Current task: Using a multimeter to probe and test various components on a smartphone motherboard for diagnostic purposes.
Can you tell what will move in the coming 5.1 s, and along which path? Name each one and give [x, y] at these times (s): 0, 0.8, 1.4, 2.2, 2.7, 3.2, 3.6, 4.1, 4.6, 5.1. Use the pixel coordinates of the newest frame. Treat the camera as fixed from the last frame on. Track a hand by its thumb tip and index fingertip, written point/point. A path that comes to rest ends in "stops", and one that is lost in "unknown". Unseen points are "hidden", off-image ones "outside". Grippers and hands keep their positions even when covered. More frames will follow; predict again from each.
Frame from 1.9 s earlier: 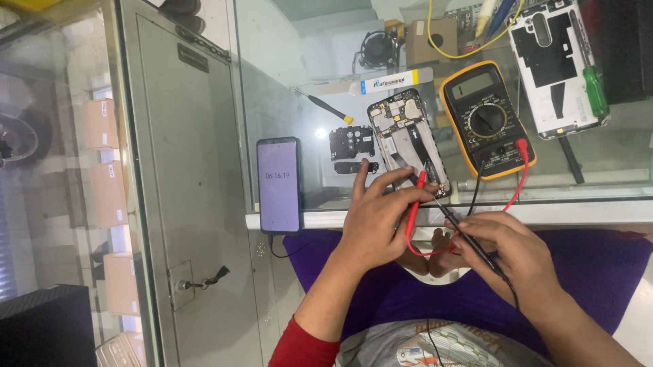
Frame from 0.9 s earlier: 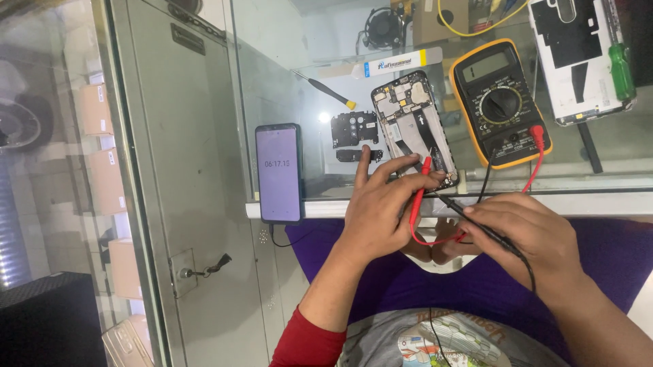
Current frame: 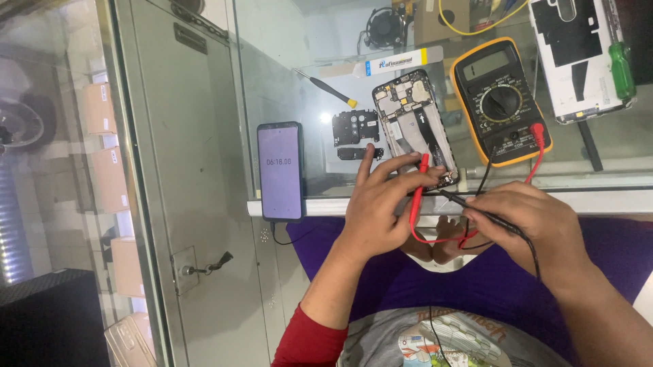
red multimeter probe: [418, 186] [375, 104] [365, 119] [370, 118] stops
left hand: [416, 199]/[434, 183] [377, 95]/[390, 103] [370, 114]/[379, 114] [378, 107]/[384, 117] [379, 108]/[386, 117] [379, 107]/[387, 116] [380, 110]/[388, 118] stops

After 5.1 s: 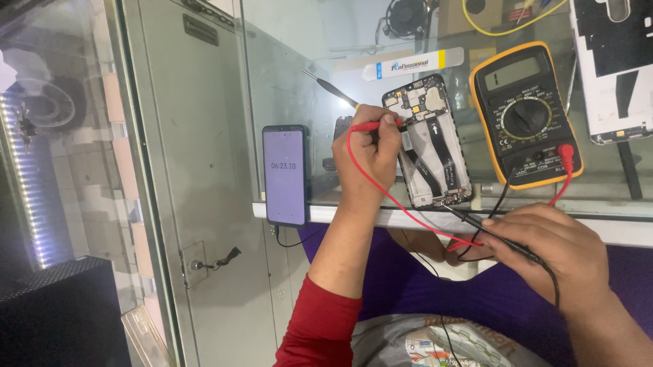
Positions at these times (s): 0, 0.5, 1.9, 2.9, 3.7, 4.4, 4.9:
black multimeter probe: [495, 234] [491, 244] [489, 231] [490, 230] [490, 229] [494, 231] [593, 241]
right hand: [484, 240]/[488, 227] [479, 252]/[482, 235] [480, 236]/[484, 227] [479, 235]/[484, 227] [481, 232]/[485, 226] [484, 234]/[485, 223] [586, 253]/[591, 237]

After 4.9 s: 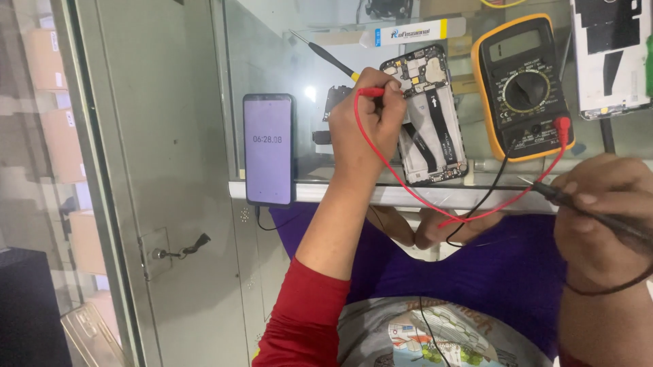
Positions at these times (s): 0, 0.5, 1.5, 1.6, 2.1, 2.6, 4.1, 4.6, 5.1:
red multimeter probe: [377, 92] [379, 89] [379, 90] [379, 90] [377, 91] [378, 91] [361, 173] stops
black multimeter probe: [584, 209] [501, 202] [495, 205] [498, 206] [498, 208] [516, 203] [501, 209] [496, 207] [496, 206]
left hand: [392, 89]/[392, 99] [393, 88]/[392, 96] [394, 85]/[393, 96] [393, 87]/[393, 97] [392, 87]/[393, 97] [392, 88]/[394, 96] [367, 168]/[380, 159] [372, 166]/[385, 158] [375, 166]/[387, 158]
right hand: [578, 220]/[582, 205] [480, 201]/[481, 192] [472, 210]/[470, 196] [473, 210]/[469, 195] [475, 208]/[470, 197] [502, 201]/[494, 195] [479, 204]/[478, 200] [470, 201]/[468, 194] [470, 200]/[468, 193]

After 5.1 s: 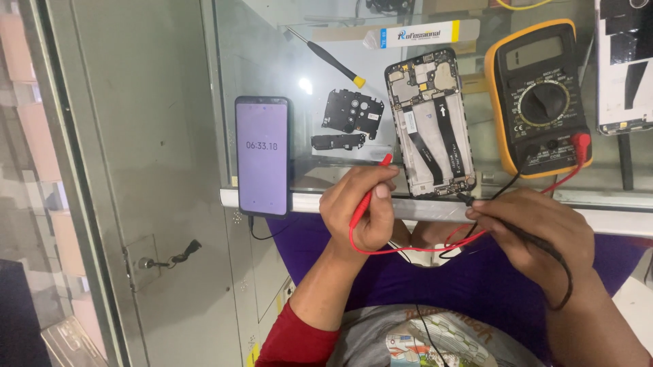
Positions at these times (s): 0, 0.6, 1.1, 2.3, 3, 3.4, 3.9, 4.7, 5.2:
red multimeter probe: [369, 192] [380, 131] [385, 127] [386, 126] [331, 139] [346, 170] [373, 144] [359, 140] [353, 138]
left hand: [381, 184]/[393, 173] [391, 124]/[395, 123] [396, 121]/[400, 120] [396, 121]/[400, 120] [335, 138]/[344, 130] [353, 166]/[358, 157] [382, 140]/[382, 137] [364, 133]/[364, 128] [358, 133]/[365, 124]

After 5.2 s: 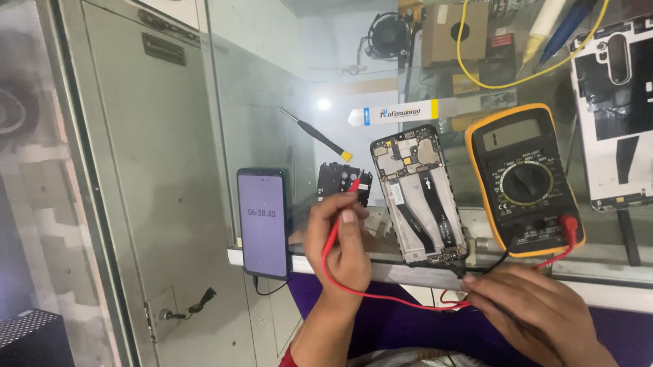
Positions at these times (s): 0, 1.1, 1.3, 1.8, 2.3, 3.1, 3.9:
red multimeter probe: [341, 216] [343, 213] [343, 214] [350, 210] [351, 236] [387, 328] [571, 313]
black multimeter probe: [500, 305] [496, 305] [498, 304] [507, 299] [518, 315] [599, 357] [632, 325]
left hand: [345, 213]/[353, 201] [351, 211]/[359, 200] [351, 210]/[365, 198] [362, 208]/[374, 195] [359, 241]/[352, 205] [390, 353]/[394, 309] outside/[609, 351]
right hand: [472, 298]/[466, 278] [488, 314]/[479, 289] [485, 305]/[478, 285] [479, 291]/[480, 276] [480, 298]/[481, 292] [574, 361]/[597, 339] [567, 321]/[584, 299]

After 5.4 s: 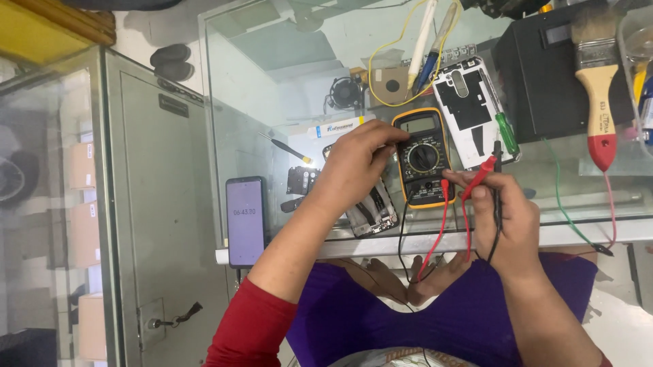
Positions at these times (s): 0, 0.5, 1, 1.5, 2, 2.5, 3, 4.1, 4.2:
left hand: [387, 150]/[406, 138] [414, 141]/[388, 159] [433, 160]/[416, 178] [423, 162]/[418, 178] [428, 163]/[404, 160] [341, 228]/[339, 251] [336, 248]/[333, 266] [420, 155]/[411, 170] [418, 154]/[409, 165]

